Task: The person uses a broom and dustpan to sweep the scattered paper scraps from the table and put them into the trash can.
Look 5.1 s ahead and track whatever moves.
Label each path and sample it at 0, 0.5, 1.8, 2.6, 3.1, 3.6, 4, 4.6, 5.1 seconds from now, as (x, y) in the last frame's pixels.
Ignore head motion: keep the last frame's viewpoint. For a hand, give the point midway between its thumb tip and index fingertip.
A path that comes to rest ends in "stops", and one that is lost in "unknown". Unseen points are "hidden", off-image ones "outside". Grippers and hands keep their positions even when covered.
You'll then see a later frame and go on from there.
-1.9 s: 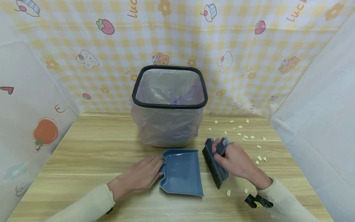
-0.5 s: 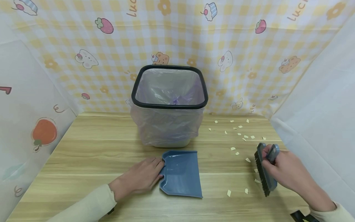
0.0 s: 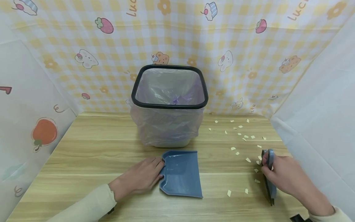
blue hand brush: (269, 176) (249, 176) (245, 157) (273, 152) (265, 153) (249, 153) (238, 156) (226, 165) (238, 165)
bunch of yellow paper scraps: (252, 166) (243, 169) (229, 162) (229, 162) (235, 160) (234, 159) (229, 161) (219, 169) (218, 169)
right hand: (263, 167) (244, 167) (245, 149) (270, 145) (262, 146) (245, 147) (234, 151) (224, 163) (234, 159)

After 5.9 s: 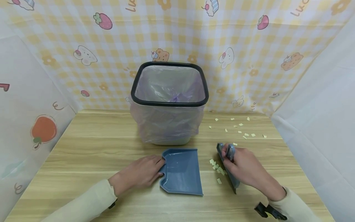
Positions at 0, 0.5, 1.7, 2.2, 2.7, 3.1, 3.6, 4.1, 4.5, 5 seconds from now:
blue plastic dustpan: (182, 171) (182, 171) (182, 172) (181, 172) (181, 172) (183, 172) (184, 170) (188, 171) (192, 171) (195, 160)
blue hand brush: (229, 167) (212, 166) (194, 161) (212, 159) (229, 157) stops
bunch of yellow paper scraps: (217, 168) (206, 169) (181, 171) (181, 170) (181, 170) (182, 171) (184, 170) (188, 171) (191, 170) (195, 159)
left hand: (161, 169) (161, 169) (161, 168) (161, 169) (161, 168) (162, 168) (163, 166) (165, 166) (167, 164) (169, 154)
right hand: (222, 158) (207, 158) (191, 153) (211, 152) (227, 149) stops

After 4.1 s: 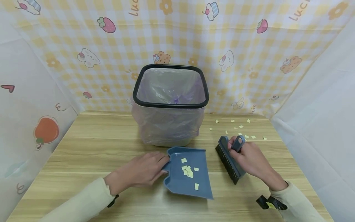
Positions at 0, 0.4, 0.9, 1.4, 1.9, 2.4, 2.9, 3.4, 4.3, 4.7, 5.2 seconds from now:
blue plastic dustpan: (188, 172) (192, 171) (196, 160) (199, 150) (201, 138) (198, 113) (179, 90) (161, 76) (166, 73) stops
blue hand brush: (230, 159) (230, 159) (231, 159) (233, 158) (237, 156) (230, 160) stops
bunch of yellow paper scraps: (188, 171) (192, 171) (196, 159) (198, 150) (201, 138) (198, 113) (180, 91) (163, 77) (177, 98) hidden hidden
left hand: (166, 166) (168, 165) (170, 154) (169, 145) (170, 132) (164, 109) (150, 89) (136, 78) (140, 69) (138, 72) (137, 73)

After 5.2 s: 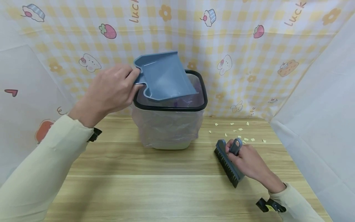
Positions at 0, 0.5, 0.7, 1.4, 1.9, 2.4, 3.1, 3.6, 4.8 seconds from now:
blue plastic dustpan: (165, 76) (170, 88) (174, 93) (188, 120) (197, 151) (195, 175) (186, 174) stops
blue hand brush: (229, 162) (229, 162) (229, 162) (230, 163) (234, 165) (229, 163) (228, 163) (229, 163) (240, 123)
left hand: (137, 77) (141, 88) (144, 94) (155, 120) (164, 148) (171, 169) (166, 172) stops
right hand: (226, 154) (226, 154) (226, 154) (226, 154) (226, 155) (226, 155) (224, 155) (225, 155) (237, 119)

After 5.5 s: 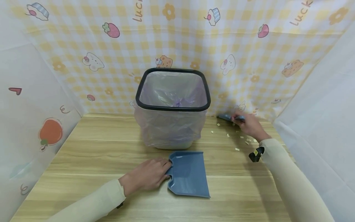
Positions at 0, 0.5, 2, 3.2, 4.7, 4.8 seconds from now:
blue hand brush: (232, 120) (229, 125) (237, 160) (260, 158) (222, 165) (218, 167)
bunch of yellow paper scraps: (229, 132) (229, 133) hidden (234, 163) (214, 169) (210, 170)
right hand: (232, 121) (230, 128) (245, 164) (256, 150) (218, 161) (214, 162)

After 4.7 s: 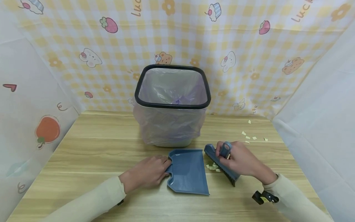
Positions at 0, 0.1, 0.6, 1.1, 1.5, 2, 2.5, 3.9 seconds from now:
blue hand brush: (222, 163) (218, 165) (204, 164) (194, 163) (198, 162) (209, 161) (218, 163) (222, 164)
bunch of yellow paper scraps: (214, 167) (210, 168) (196, 169) (186, 169) stops
right hand: (217, 159) (214, 160) (199, 158) (189, 157) (194, 155) (207, 154) (217, 154) (222, 156)

